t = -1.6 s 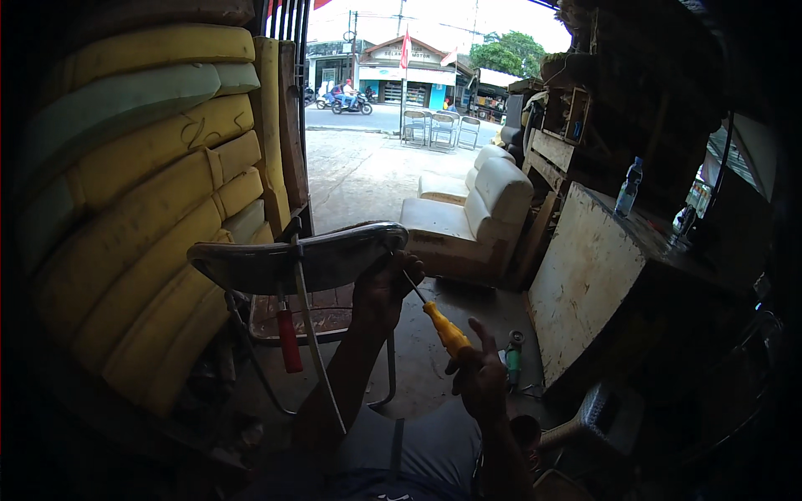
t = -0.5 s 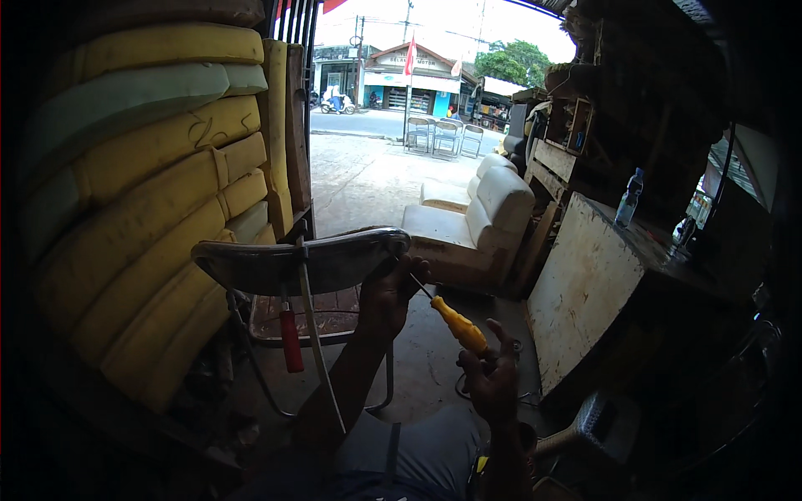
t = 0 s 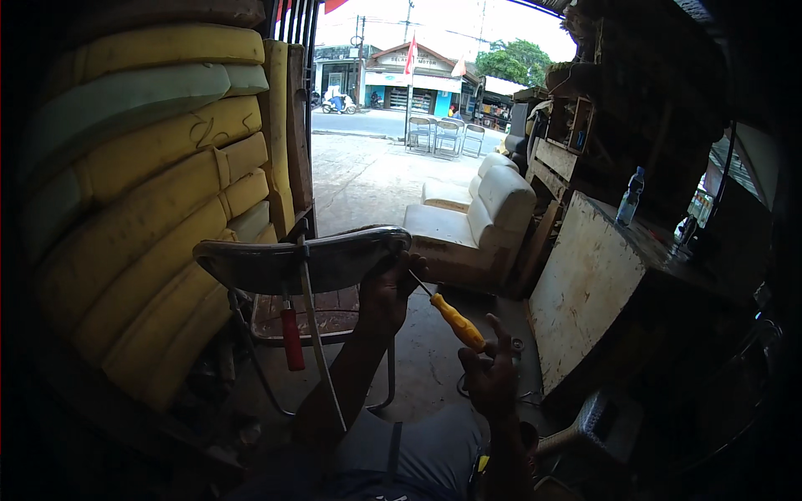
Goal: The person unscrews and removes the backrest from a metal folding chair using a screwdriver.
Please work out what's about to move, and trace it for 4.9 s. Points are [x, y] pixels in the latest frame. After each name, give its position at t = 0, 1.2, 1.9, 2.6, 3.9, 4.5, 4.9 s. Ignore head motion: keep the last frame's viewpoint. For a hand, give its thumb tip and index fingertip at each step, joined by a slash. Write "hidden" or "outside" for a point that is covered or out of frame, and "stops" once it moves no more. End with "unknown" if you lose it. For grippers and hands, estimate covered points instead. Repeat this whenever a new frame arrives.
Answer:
yellow-handled screwdriver: [452, 317] [457, 306] [453, 311] [451, 307] [513, 453] [520, 449] [520, 449]
metal folding chair with rusty seat and clamped backrest: [311, 296] [313, 295] [312, 297] [311, 299] [318, 289] [329, 297] [324, 306]
left hand: [403, 257]/[409, 253] [402, 250]/[407, 246] [401, 251]/[409, 248] [399, 251]/[403, 247] [379, 224]/[367, 213] [372, 240]/[371, 223] [392, 419]/[392, 394]
right hand: [480, 332]/[474, 332] [480, 320]/[469, 324] [486, 312]/[458, 335] [471, 318]/[462, 318] [517, 456]/[527, 456] [469, 436]/[484, 424] [464, 462]/[472, 449]

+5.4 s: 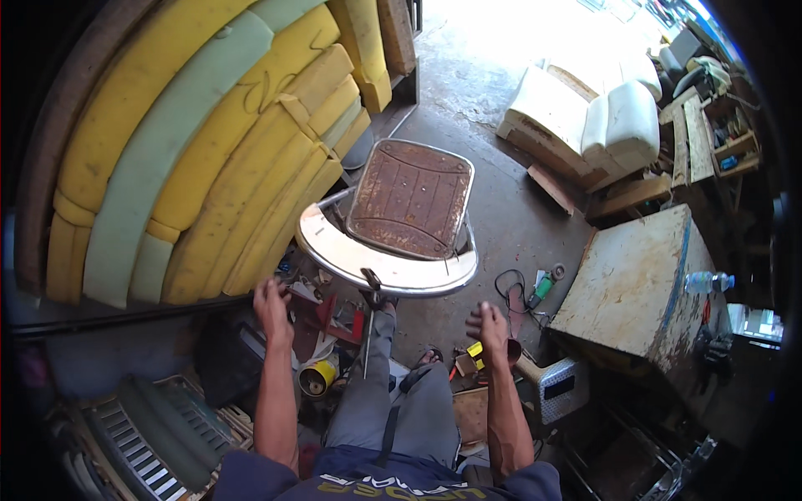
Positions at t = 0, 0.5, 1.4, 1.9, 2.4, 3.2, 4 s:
metal folding chair with rusty seat and clamped backrest: [401, 225] [402, 231] [401, 229] [401, 228] [401, 225] [386, 247] [386, 247]
left hand: [271, 280]/[275, 276] [305, 232]/[306, 244] [302, 240]/[302, 252] [303, 238]/[303, 251] [308, 232]/[306, 244] [366, 452]/[368, 452] outside
right hand: [485, 304]/[476, 305] [482, 273]/[479, 279] [475, 267]/[483, 263] [475, 269]/[482, 265] [479, 262]/[483, 259] [505, 425]/[503, 427] [454, 446]/[458, 447]

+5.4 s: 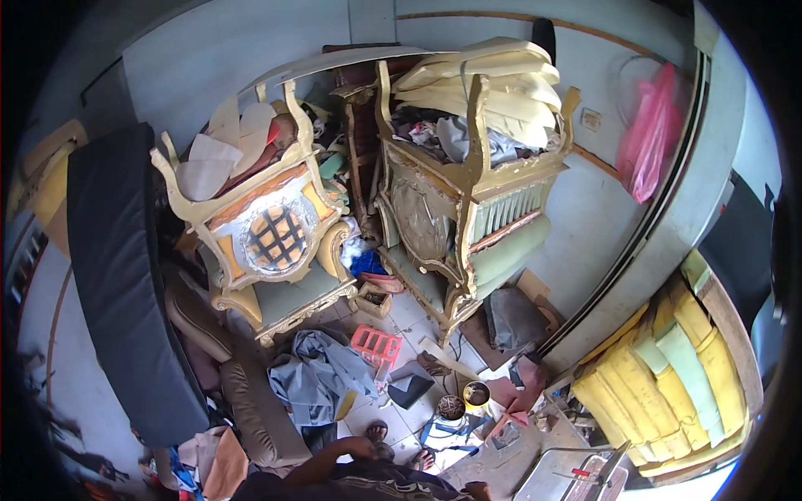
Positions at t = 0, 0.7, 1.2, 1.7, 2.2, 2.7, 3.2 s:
left hand: [375, 461]/[372, 459] [381, 449]/[373, 448] [380, 448]/[372, 448] [366, 450]/[359, 450] [371, 450]/[363, 451] [373, 438]/[365, 439] [350, 425]/[343, 426]
right hand: [467, 483]/[465, 483] [555, 419]/[549, 415] [657, 427]/[663, 405] [641, 417]/[645, 394] [653, 401]/[658, 381] [445, 468]/[442, 470] [470, 439]/[471, 438]

